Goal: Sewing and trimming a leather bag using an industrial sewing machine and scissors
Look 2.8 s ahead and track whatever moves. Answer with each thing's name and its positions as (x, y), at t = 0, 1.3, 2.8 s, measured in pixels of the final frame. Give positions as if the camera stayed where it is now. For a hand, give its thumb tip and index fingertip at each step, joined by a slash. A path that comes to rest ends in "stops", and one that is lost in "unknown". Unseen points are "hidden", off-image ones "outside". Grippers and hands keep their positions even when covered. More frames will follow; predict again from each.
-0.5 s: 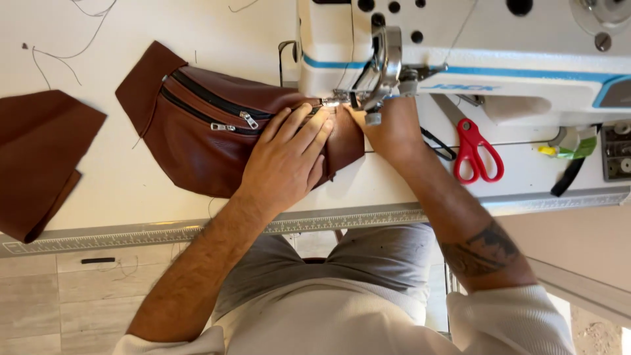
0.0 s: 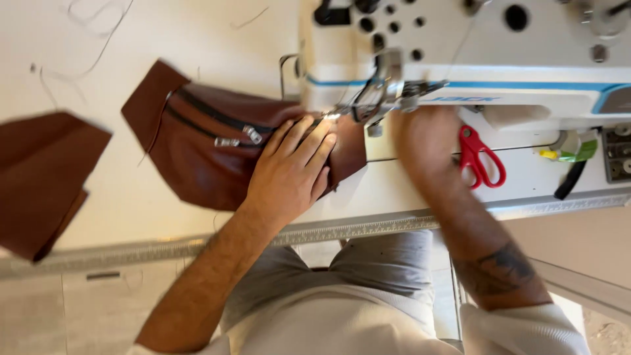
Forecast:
right hand: (384, 119)/(388, 122) (356, 157)/(363, 142) (353, 154)/(357, 138)

